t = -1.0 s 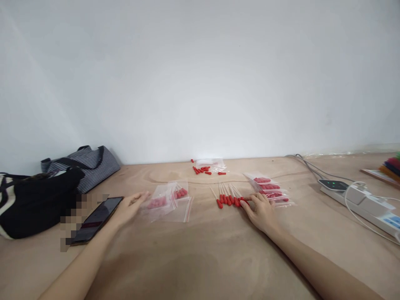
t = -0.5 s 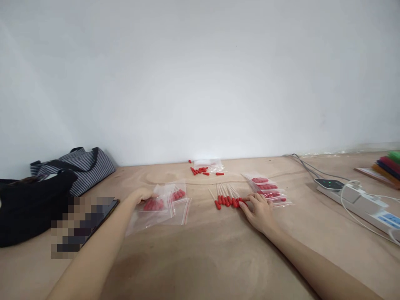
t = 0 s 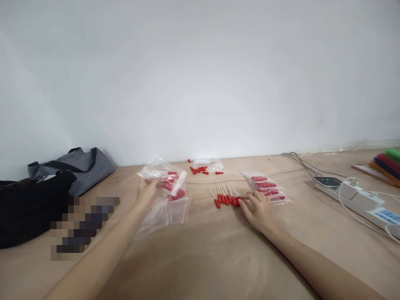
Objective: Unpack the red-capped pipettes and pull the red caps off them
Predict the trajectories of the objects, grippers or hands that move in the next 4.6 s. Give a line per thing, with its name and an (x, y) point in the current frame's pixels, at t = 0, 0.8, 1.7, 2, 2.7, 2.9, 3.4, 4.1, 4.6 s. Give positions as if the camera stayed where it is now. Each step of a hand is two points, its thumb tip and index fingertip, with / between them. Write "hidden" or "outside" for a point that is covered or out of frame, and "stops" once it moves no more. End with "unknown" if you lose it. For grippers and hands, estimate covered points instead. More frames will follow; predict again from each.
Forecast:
clear zip bag: (167, 208) (201, 223) (204, 231) (203, 231) (203, 233) stops
right hand: (241, 201)/(240, 200) (223, 221)/(221, 224) (225, 227)/(223, 228) (226, 226)/(222, 227) (227, 226)/(231, 234) (228, 226)/(232, 235) (230, 232)/(231, 236) stops

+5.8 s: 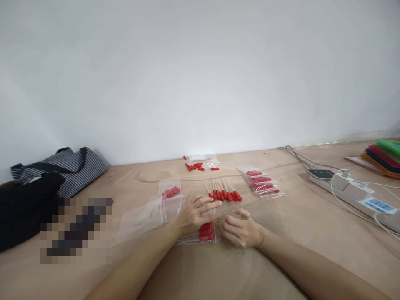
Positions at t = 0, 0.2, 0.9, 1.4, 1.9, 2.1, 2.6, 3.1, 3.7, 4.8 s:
right hand: (225, 228)/(224, 232) (225, 228)/(225, 232) (223, 223)/(221, 227) (221, 220)/(223, 225) (219, 221)/(220, 230) (222, 221)/(223, 229) (215, 217)/(221, 227) (213, 221)/(219, 226) (219, 218)/(221, 221) (224, 218)/(220, 223)

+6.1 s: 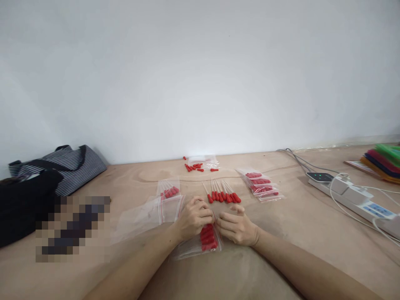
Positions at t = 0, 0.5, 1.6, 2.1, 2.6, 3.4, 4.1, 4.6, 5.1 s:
clear zip bag: (199, 241) (200, 239) (202, 231) stops
red-capped pipette: hidden hidden hidden (207, 224) (222, 222) (237, 193) (245, 191) stops
bunch of red-capped pipettes: hidden hidden hidden hidden (205, 224) (205, 224) (205, 224) (206, 226) (211, 231)
left hand: (210, 217)/(213, 224) (206, 228)/(211, 203) (203, 245)/(208, 218) stops
right hand: (221, 225)/(219, 229) (223, 225)/(218, 228) (215, 246)/(212, 223) (213, 241)/(214, 229) (225, 223)/(223, 221) (240, 195)/(237, 192) (219, 225)/(218, 224) (209, 234)/(204, 222) (210, 243)/(213, 232)

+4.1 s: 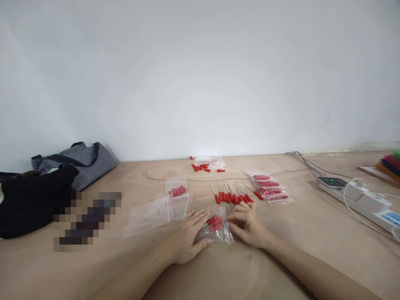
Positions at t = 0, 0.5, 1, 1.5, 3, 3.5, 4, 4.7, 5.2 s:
clear zip bag: (211, 227) (210, 228) (211, 229) (212, 230) (166, 209) (163, 202) stops
bunch of red-capped pipettes: (213, 223) (214, 225) (219, 230) (235, 225) (249, 195) stops
right hand: (228, 224)/(226, 224) (217, 233)/(212, 221) (218, 242)/(221, 231) (237, 234)/(234, 224) (246, 184)/(253, 191) (245, 185)/(248, 192) (239, 186)/(233, 183) (242, 184)/(234, 184) (245, 199)/(233, 196)

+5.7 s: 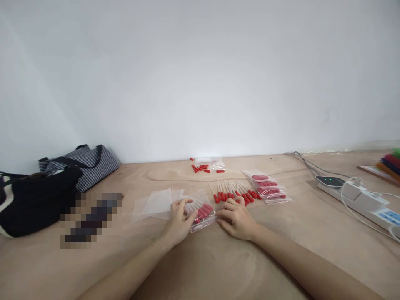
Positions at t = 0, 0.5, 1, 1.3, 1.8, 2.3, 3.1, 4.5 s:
clear zip bag: (198, 212) (199, 206) (199, 203) (199, 203) (198, 204) (198, 206) (199, 211) (205, 222)
bunch of red-capped pipettes: hidden hidden hidden hidden hidden hidden (204, 214) (215, 226)
left hand: (196, 212)/(193, 204) (204, 221)/(204, 226) (203, 215)/(205, 219) (202, 215)/(207, 215) (202, 215)/(208, 208) (200, 213)/(204, 205) (202, 237)/(208, 214) (203, 233)/(211, 212)
right hand: (220, 220)/(216, 218) (215, 225)/(214, 218) (210, 217)/(207, 219) (209, 216)/(206, 218) (209, 214)/(209, 219) (207, 216)/(205, 223) (219, 215)/(215, 217) (220, 234)/(221, 226)

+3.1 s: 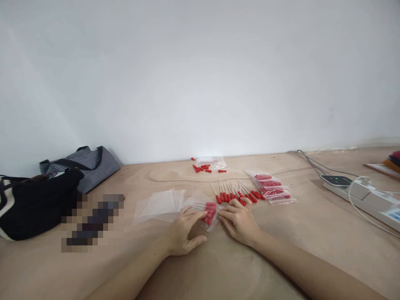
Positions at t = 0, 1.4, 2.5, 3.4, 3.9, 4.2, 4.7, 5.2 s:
clear zip bag: (201, 212) (208, 223) hidden (211, 226) stops
bunch of red-capped pipettes: (207, 216) (218, 228) (259, 237) (215, 196) stops
right hand: (222, 217)/(218, 218) (223, 236)/(224, 228) (251, 239)/(255, 238) (210, 194)/(213, 196) (238, 191)/(244, 187) (232, 196)/(239, 187) (241, 203)/(238, 193) (231, 226)/(229, 230)

